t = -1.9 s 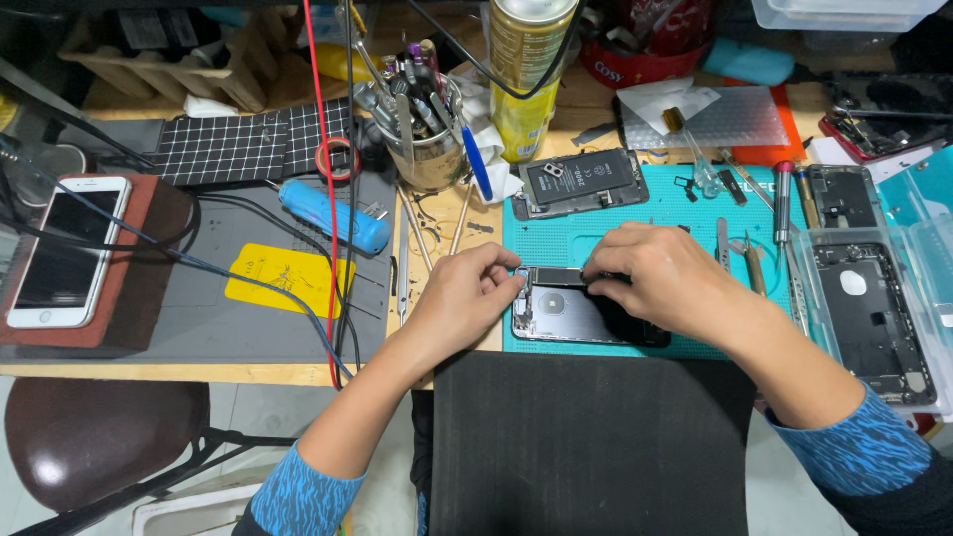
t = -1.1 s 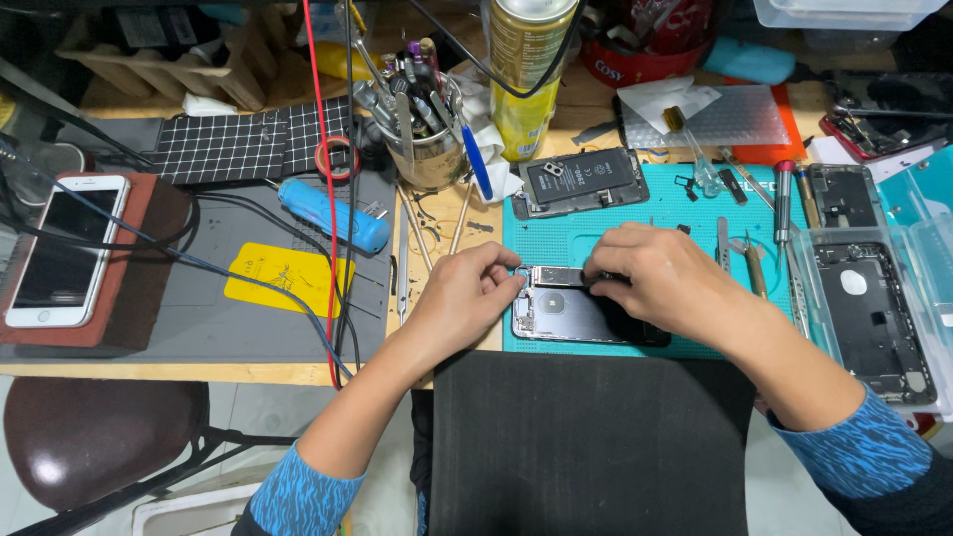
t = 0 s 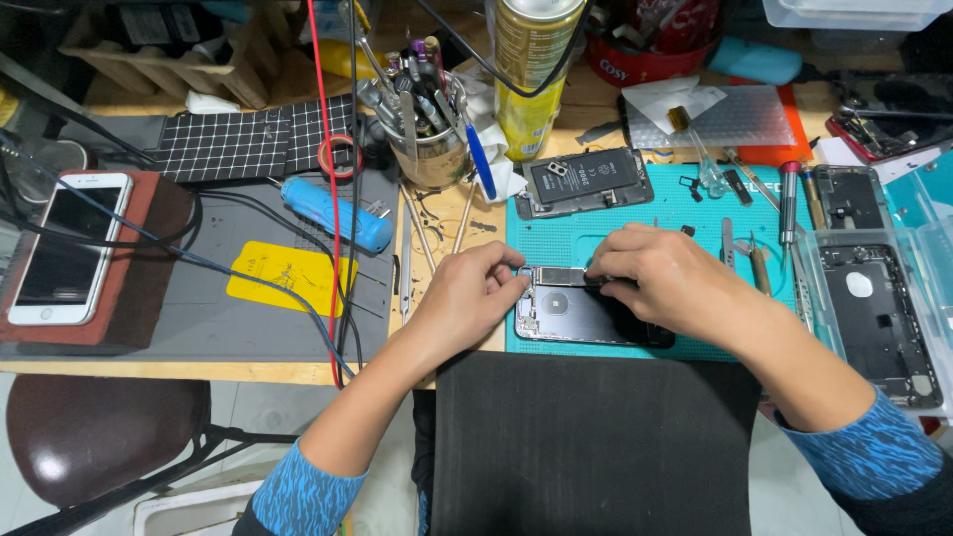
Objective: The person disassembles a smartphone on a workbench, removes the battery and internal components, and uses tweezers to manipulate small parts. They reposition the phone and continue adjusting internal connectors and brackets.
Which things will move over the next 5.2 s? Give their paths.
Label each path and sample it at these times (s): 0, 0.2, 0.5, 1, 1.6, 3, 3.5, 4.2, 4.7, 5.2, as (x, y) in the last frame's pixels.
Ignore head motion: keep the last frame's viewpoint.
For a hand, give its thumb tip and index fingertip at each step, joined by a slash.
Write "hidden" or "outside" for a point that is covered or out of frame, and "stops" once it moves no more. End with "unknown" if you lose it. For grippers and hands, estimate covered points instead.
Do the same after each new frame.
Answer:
phone logic board: (561, 277) (558, 276) (561, 274) (564, 274) (567, 276) (603, 276) (605, 274) (603, 274) (595, 273) (591, 275)
left hand: (525, 281)/(517, 265) (523, 280)/(516, 265) (527, 279)/(520, 261) (541, 282)/(537, 257) (550, 298)/(551, 270) (581, 284)/(585, 275) (580, 285)/(577, 280) (578, 285)/(582, 281) (575, 286)/(582, 278) (581, 302)/(592, 288)
right hand: (604, 294)/(595, 274) (606, 293)/(593, 272) (610, 292)/(597, 269) (612, 279)/(603, 262) (609, 294)/(596, 270) (644, 289)/(634, 272) (649, 302)/(629, 282) (646, 296)/(630, 277) (641, 293)/(620, 273) (638, 293)/(613, 274)

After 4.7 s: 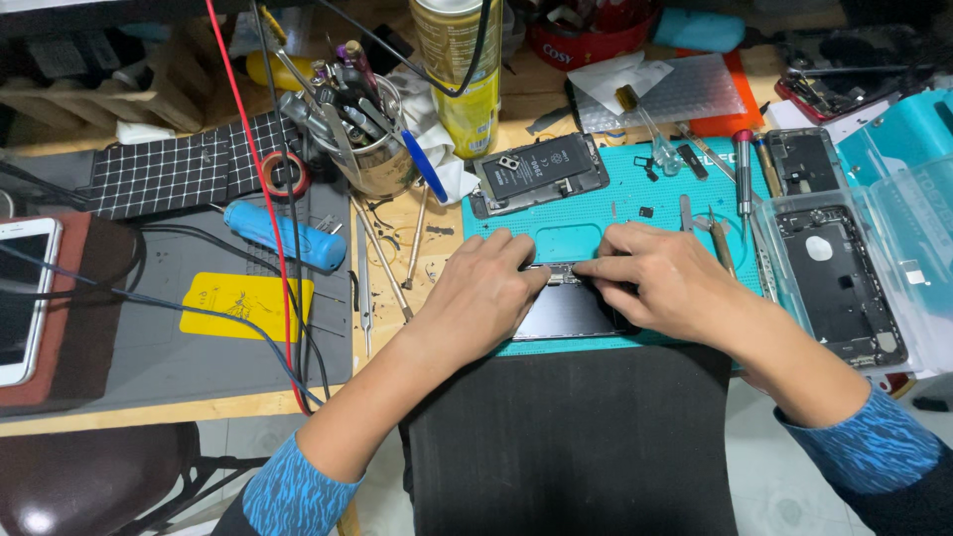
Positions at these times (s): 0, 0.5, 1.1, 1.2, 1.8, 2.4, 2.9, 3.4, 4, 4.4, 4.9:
left hand: (535, 288)/(542, 278) (541, 304)/(551, 289) (541, 301)/(546, 292) (541, 301)/(545, 293) (521, 290)/(521, 286) (527, 289)/(523, 287) (528, 289)/(530, 282) (537, 280)/(529, 265) (532, 279)/(523, 263) stops
right hand: (602, 288)/(579, 270) (600, 288)/(572, 271) (601, 282)/(580, 271) (601, 284)/(579, 273) (580, 292)/(574, 267) (591, 293)/(594, 266) (588, 287)/(592, 267) (614, 273)/(607, 255) (611, 307)/(575, 274) (599, 300)/(560, 273) (570, 294)/(579, 270)

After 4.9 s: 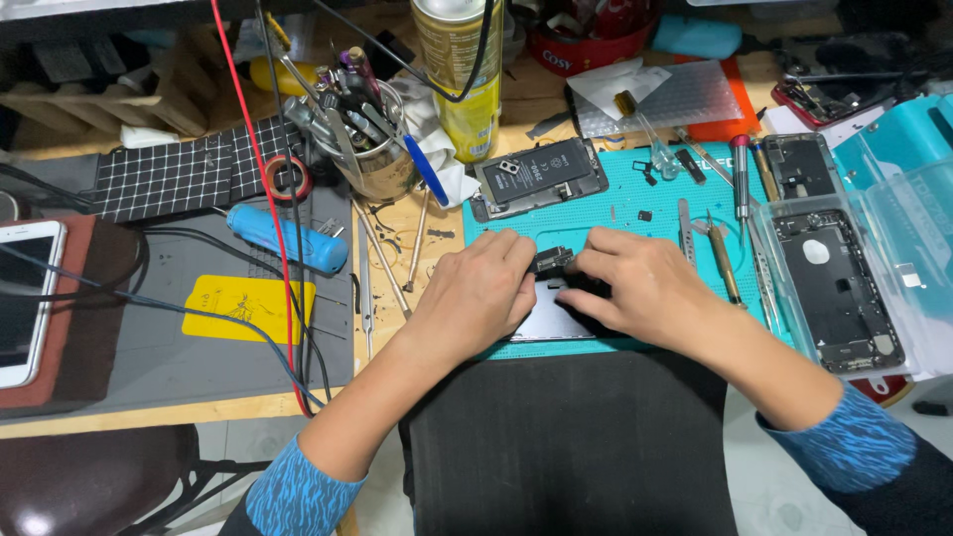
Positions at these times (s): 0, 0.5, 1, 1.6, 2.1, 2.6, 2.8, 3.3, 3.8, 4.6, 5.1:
phone logic board: (548, 259) (549, 260) (545, 257) (534, 255) (528, 254) (492, 242) (475, 253) (490, 247) (480, 243) (523, 279) (518, 249)
curved metal tweezers: (686, 240) (686, 240) (686, 240) (686, 240) (686, 240) (686, 240) (686, 240) (686, 240) (668, 240) (621, 233) (608, 234)
left hand: (528, 280)/(520, 266) (531, 281)/(526, 266) (527, 280)/(523, 265) (521, 280)/(520, 252) (519, 277)/(520, 249) (486, 258)/(484, 233) (468, 272)/(456, 256) (478, 268)/(471, 251) (472, 265)/(465, 245) (514, 293)/(516, 266) (505, 268)/(506, 240)
right hand: (568, 296)/(577, 273) (562, 290)/(564, 280) (594, 275)/(596, 255) (571, 273)/(568, 256) (582, 284)/(569, 262) (725, 237)/(728, 221) (732, 244)/(738, 232) (717, 246)/(734, 227) (693, 244)/(697, 208) (602, 251)/(602, 244) (591, 252)/(585, 245)

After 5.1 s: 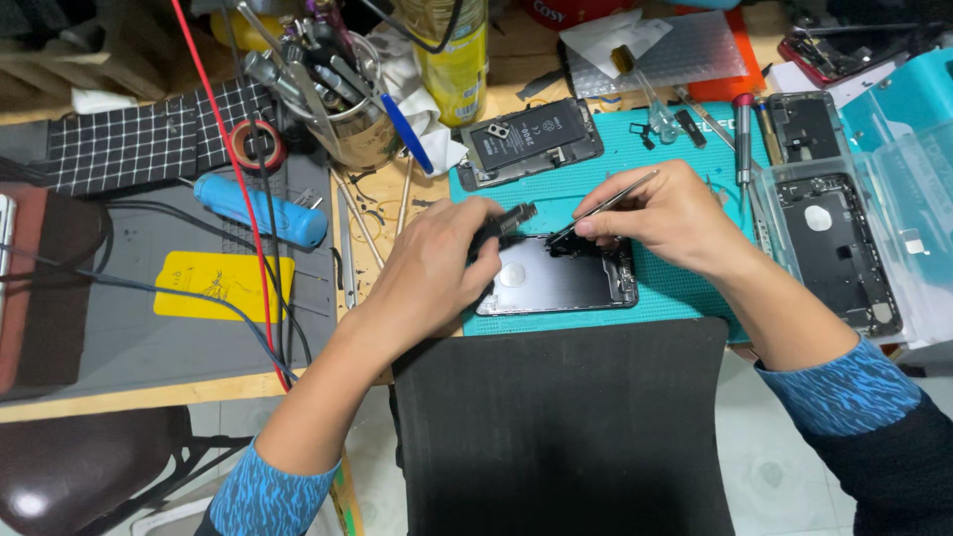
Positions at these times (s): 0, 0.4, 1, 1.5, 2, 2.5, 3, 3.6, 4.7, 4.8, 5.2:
phone logic board: (506, 222) (508, 220) (518, 263) (515, 244) (511, 250) (507, 261) (473, 206) (474, 212) (490, 266) stops
open black phone housing: (555, 275) (555, 275) (561, 272) (569, 261) (562, 268) (556, 276) stops
curved metal tweezers: (605, 207) (605, 201) (618, 195) (611, 188) (589, 211) (593, 219) (593, 221) (597, 221) (600, 209) (599, 213) (581, 226)
left hand: (494, 243)/(494, 212) (519, 262)/(500, 218) (510, 317)/(496, 256) (513, 303)/(503, 249) (510, 315)/(501, 246) (510, 320)/(500, 238) (469, 225)/(463, 202) (490, 238)/(474, 210) (520, 234)/(501, 232) stops
right hand: (584, 224)/(578, 217) (589, 221)/(583, 212) (596, 216)/(591, 206) (589, 202)/(588, 195) (569, 222)/(574, 211) (568, 232)/(572, 223) (569, 234)/(571, 224) (581, 228)/(585, 224) (598, 200)/(596, 204) (599, 207)/(595, 203) (591, 227)/(589, 219)

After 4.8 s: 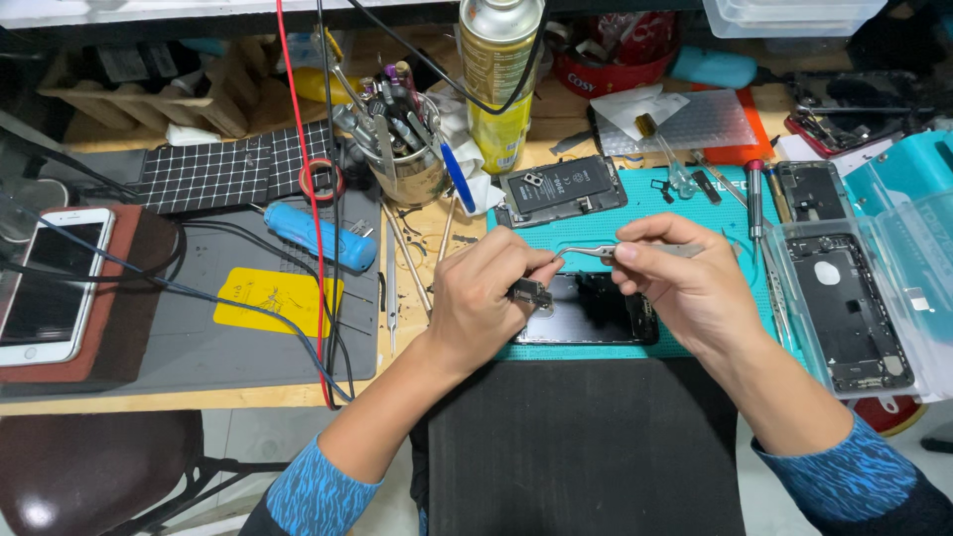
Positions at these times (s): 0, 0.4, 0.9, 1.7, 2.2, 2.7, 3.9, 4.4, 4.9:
phone logic board: (530, 293) (527, 290) (531, 291) (528, 270) (561, 268) (568, 241) (551, 267) stops
curved metal tweezers: (628, 252) (612, 262) (613, 276) (630, 313) (609, 311) (606, 294) (607, 301) stops
left hand: (559, 266)/(542, 263) (554, 265)/(542, 260) (562, 270)/(549, 262) (525, 282)/(535, 255) (550, 277)/(560, 259) (561, 262)/(563, 251) (547, 279)/(549, 263) (551, 282)/(552, 265) (551, 286)/(552, 262)
right hand: (628, 247)/(624, 243) (621, 263)/(619, 257) (607, 282)/(607, 278) (603, 294)/(616, 304) (598, 308)/(618, 321) (603, 295)/(619, 305) (596, 294)/(612, 306) stops

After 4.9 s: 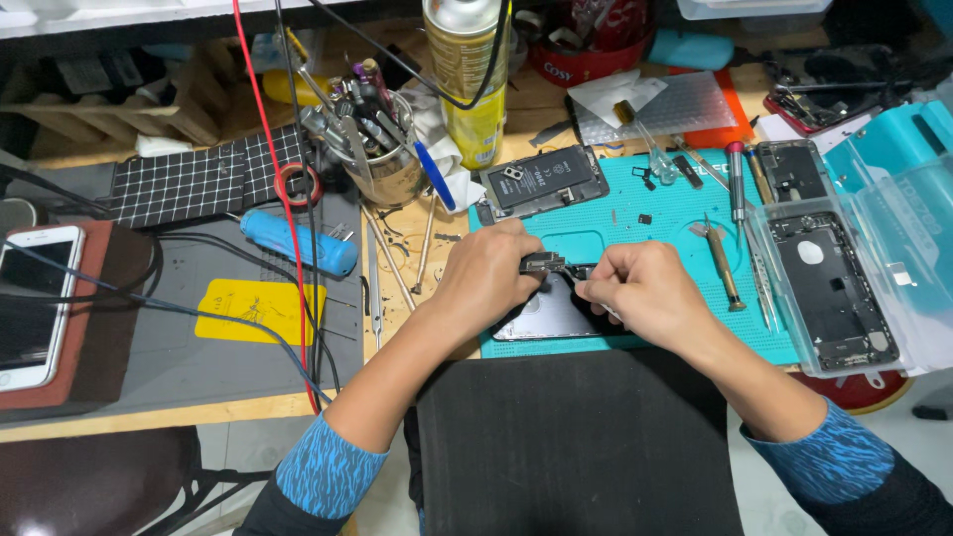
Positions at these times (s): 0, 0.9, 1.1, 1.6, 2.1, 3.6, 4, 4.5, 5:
phone logic board: (539, 264) (555, 271) (537, 265) (516, 287) (521, 269) (547, 258) (553, 258) (600, 309) (604, 328)
curved metal tweezers: (596, 296) (591, 295) (598, 282) (628, 291) (606, 279) (624, 255) (626, 253) (653, 237) (606, 257)
left hand: (536, 281)/(536, 256) (543, 281)/(539, 266) (526, 278)/(531, 258) (505, 294)/(519, 274) (508, 276)/(522, 260) (528, 269)/(543, 249) (535, 269)/(549, 252) (573, 303)/(589, 279) (575, 321)/(601, 271)
right hand: (581, 287)/(595, 298) (581, 285)/(597, 299) (593, 286)/(609, 295) (628, 302)/(639, 294) (604, 291)/(618, 284) (599, 270)/(623, 276) (602, 270)/(623, 279) (640, 254)/(637, 225) (623, 263)/(632, 261)

